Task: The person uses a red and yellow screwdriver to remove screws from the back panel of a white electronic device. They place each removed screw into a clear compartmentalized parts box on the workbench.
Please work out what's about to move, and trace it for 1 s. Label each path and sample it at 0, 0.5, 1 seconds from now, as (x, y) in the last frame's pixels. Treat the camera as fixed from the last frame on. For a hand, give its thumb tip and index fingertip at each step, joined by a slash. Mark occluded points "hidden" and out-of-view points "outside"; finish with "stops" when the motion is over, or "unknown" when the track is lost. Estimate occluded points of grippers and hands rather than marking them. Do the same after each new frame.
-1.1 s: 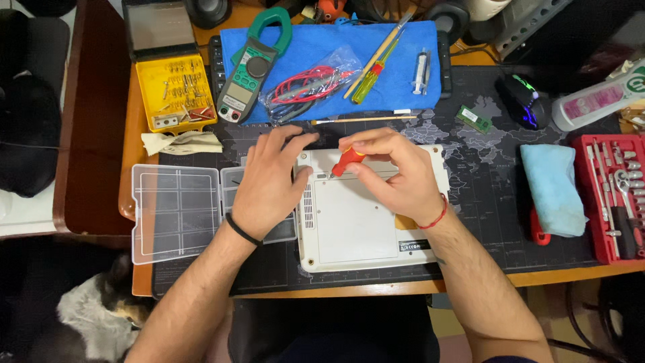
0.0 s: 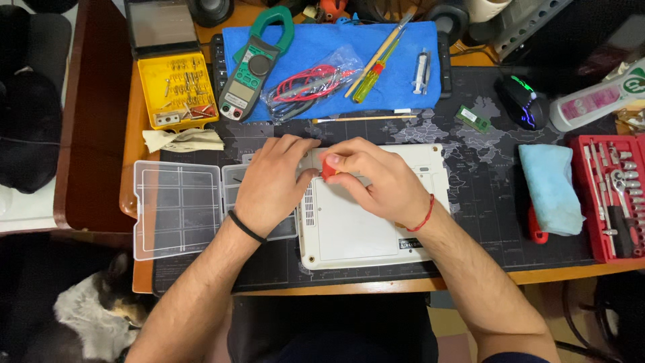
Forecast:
red and yellow screwdriver: (330, 166) (338, 162) (360, 153)
right hand: (331, 176)/(327, 164) (332, 173)/(335, 151) (356, 158)/(367, 137)

